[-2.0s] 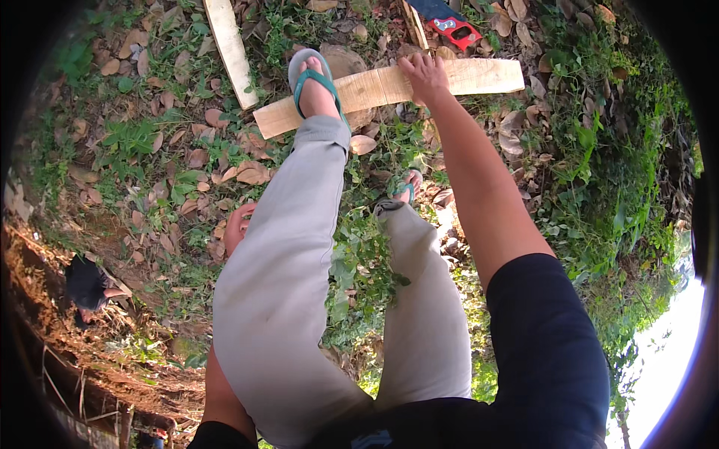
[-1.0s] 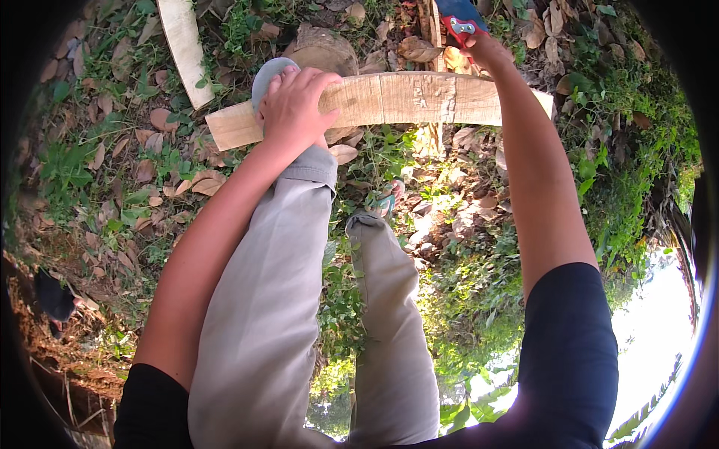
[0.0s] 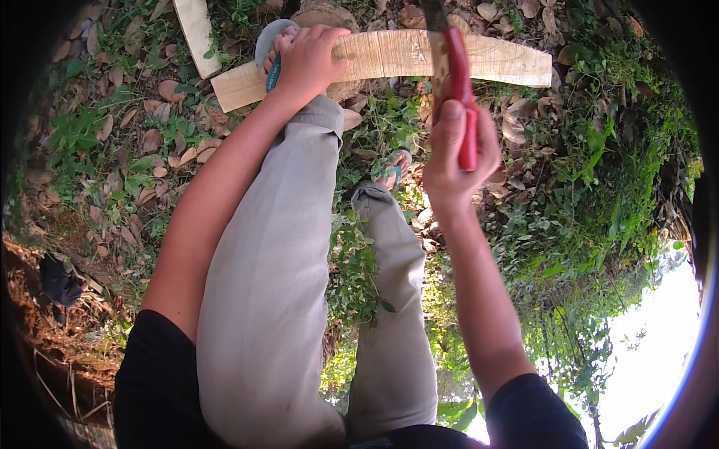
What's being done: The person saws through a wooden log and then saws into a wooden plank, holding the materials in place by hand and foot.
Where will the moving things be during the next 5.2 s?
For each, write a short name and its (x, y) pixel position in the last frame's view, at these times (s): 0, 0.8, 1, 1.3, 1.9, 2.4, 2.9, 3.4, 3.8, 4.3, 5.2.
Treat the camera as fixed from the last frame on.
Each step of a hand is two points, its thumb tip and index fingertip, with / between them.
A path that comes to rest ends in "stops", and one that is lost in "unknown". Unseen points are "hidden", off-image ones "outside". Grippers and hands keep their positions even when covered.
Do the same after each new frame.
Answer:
hand saw with red handle: (446, 39) (384, 92) (354, 56) (389, 116) (381, 51) (378, 45) (372, 74) (397, 100) (397, 146) (404, 115) (385, 55)
right hand: (448, 102)/(442, 112) (390, 162)/(392, 170) (354, 114)/(358, 140) (409, 197)/(404, 218) (409, 97)/(408, 139) (397, 96)/(398, 129) (381, 141)/(379, 166) (393, 188)/(387, 205) (390, 234)/(391, 245) (406, 192)/(404, 216) (390, 105)/(392, 139)

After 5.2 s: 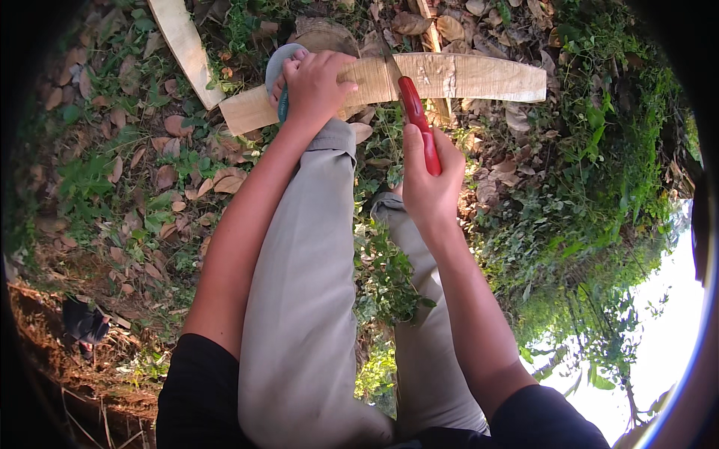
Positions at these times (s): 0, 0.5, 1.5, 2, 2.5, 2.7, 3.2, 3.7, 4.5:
hand saw with red handle: (402, 81) (395, 63) (390, 66) outside (420, 19) (402, 11) outside (445, 1) (451, 62)
wide wooden plank: (384, 77) (381, 77) (378, 75) (391, 74) (387, 68) (378, 49) (408, 53) stops
left hand: (355, 84)/(353, 60) (353, 85)/(350, 61) (348, 82)/(346, 65) (344, 85)/(344, 79) (338, 85)/(341, 85) (340, 99)/(347, 94) (270, 184)/(271, 177) (264, 249)/(265, 243) (376, 56)/(366, 28)
right hand: (409, 124)/(414, 155) (402, 109)/(409, 136) (392, 98)/(404, 122) outside (429, 70)/(429, 51) (423, 45)/(413, 24) (474, 56)/(472, 42) (456, 49)/(451, 33) (468, 118)/(467, 128)

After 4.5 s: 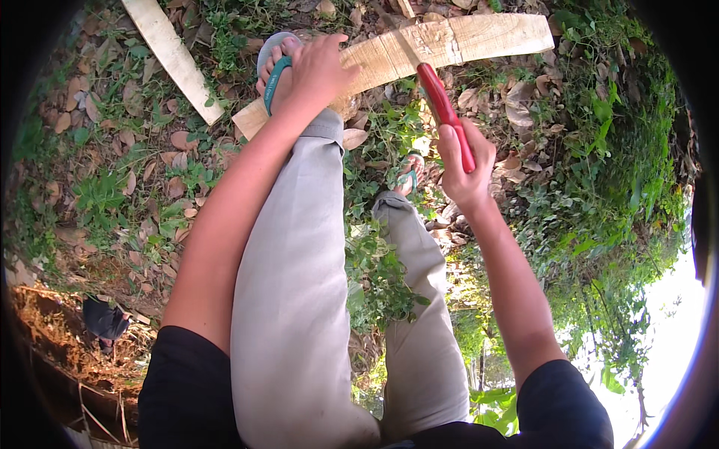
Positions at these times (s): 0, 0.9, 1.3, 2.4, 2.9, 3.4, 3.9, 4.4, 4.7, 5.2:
hand saw with red handle: (420, 67) (434, 152) (419, 140) (418, 143) (407, 99) (423, 101) (405, 77) (393, 45) (411, 114) (402, 67)
wide wooden plank: (391, 55) (388, 56) (388, 55) (390, 49) (383, 50) (391, 52) (381, 56) (387, 53) (377, 60) (386, 56)
left hand: (357, 63)/(345, 36) (354, 76)/(348, 43) (352, 74)/(343, 42) (351, 74)/(340, 43) (346, 77)/(336, 44) (350, 76)/(336, 45) (347, 74)/(335, 44) (353, 67)/(344, 38) (347, 77)/(339, 46) (352, 73)/(345, 41)
right hand: (440, 124)/(442, 134) (453, 223)/(447, 231) (439, 202)/(434, 208) (437, 215)/(434, 214) (429, 156)/(423, 172) (447, 155)/(439, 178) (444, 121)/(437, 157) (413, 72)/(418, 111) (439, 175)/(431, 207) (429, 105)/(430, 141)

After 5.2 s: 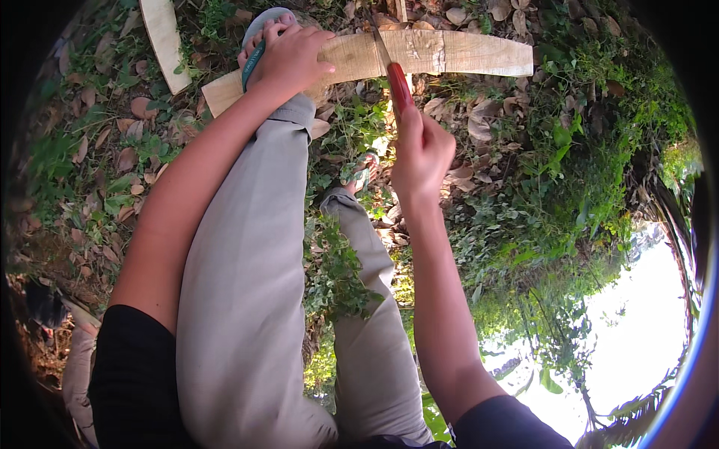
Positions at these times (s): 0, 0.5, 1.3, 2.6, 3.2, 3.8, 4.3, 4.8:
hand saw with red handle: (392, 67) (399, 66) (396, 127) (398, 137) (398, 86) (382, 45) (385, 90) (397, 145)
wide wooden plank: (368, 55) (371, 55) (361, 55) (365, 55) (366, 54) (364, 58) (360, 69) (378, 64)
right hand: (411, 108)/(404, 142) (419, 105)/(412, 136) (409, 187)/(396, 189) (411, 198)/(397, 196) (430, 131)/(416, 164) (400, 71)/(392, 107) (403, 147)/(392, 166) (415, 218)/(403, 230)

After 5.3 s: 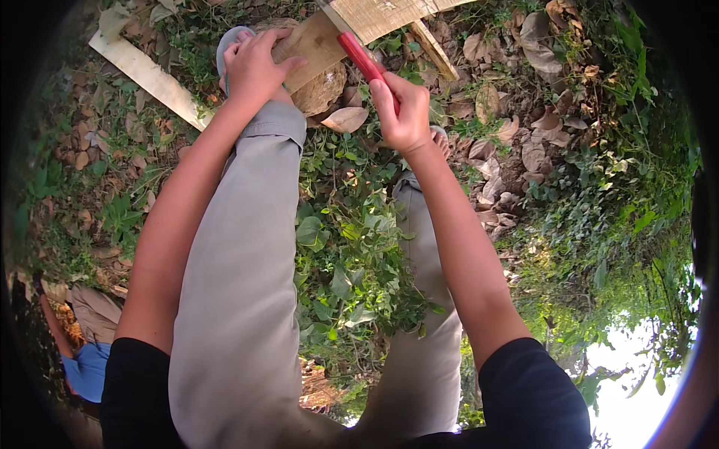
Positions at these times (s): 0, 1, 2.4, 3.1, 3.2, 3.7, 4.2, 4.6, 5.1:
hand saw with red handle: (343, 31) (361, 64) (388, 106) (432, 172) (477, 228) (387, 70) (369, 64) (348, 42) (351, 51)
wide wooden plank: (343, 25) (343, 24) (341, 27) (348, 24) (366, 14) (368, 17) (357, 20) (351, 15) (345, 17)
left hand: (303, 58)/(287, 34) (310, 75)/(287, 31) (304, 78)/(287, 30) (307, 80)/(289, 31) (311, 67)/(291, 18) (314, 81)/(295, 31) (309, 78)/(292, 30) (302, 76)/(285, 25) (304, 75)/(285, 19)
right hand: (378, 85)/(385, 105) (391, 131)/(392, 133) (416, 181)/(424, 188) (461, 249)/(461, 252) (492, 289)/(489, 293) (414, 166)/(426, 165) (400, 132)/(403, 132) (384, 110)/(392, 113) (387, 119)/(401, 125)

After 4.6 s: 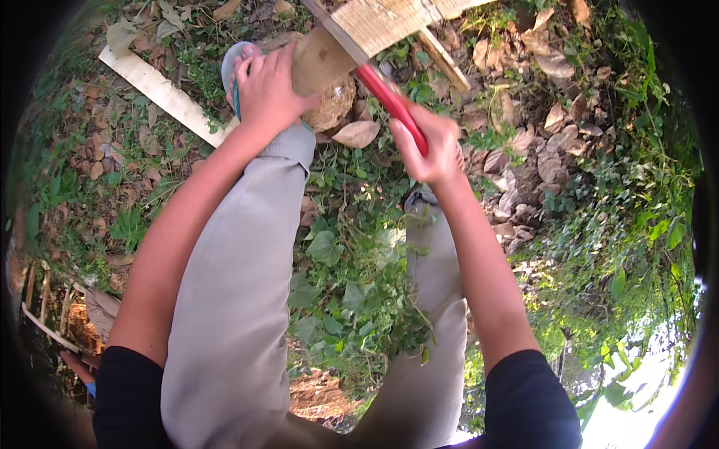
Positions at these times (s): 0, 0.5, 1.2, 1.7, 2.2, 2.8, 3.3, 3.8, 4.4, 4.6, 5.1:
hand saw with red handle: (355, 56) (359, 65) (415, 123) (413, 106) (373, 73) (374, 75) (402, 104) (419, 114) (376, 70) (366, 64) (364, 54)
wide wooden plank: (359, 28) (356, 31) (367, 30) (366, 30) (360, 31) (362, 36) (356, 36) (367, 31) (381, 41) (378, 39) (365, 41)
left hand: (314, 91)/(294, 41) (316, 90)/(293, 34) (319, 91)/(296, 36) (323, 92)/(300, 38) (317, 93)/(294, 39) (313, 95)/(299, 40) (309, 103)/(295, 47) (316, 99)/(300, 42) (318, 103)/(308, 50) (312, 90)/(302, 46) (227, 222)/(217, 206)
right hand: (395, 125)/(403, 128) (399, 134)/(414, 139) (451, 200)/(453, 196) (448, 177)/(448, 174) (411, 144)/(417, 142) (405, 142)/(411, 140) (438, 171)/(438, 166) (457, 181)/(455, 176) (406, 140)/(412, 143) (392, 147)/(405, 145) (388, 120)/(399, 114)

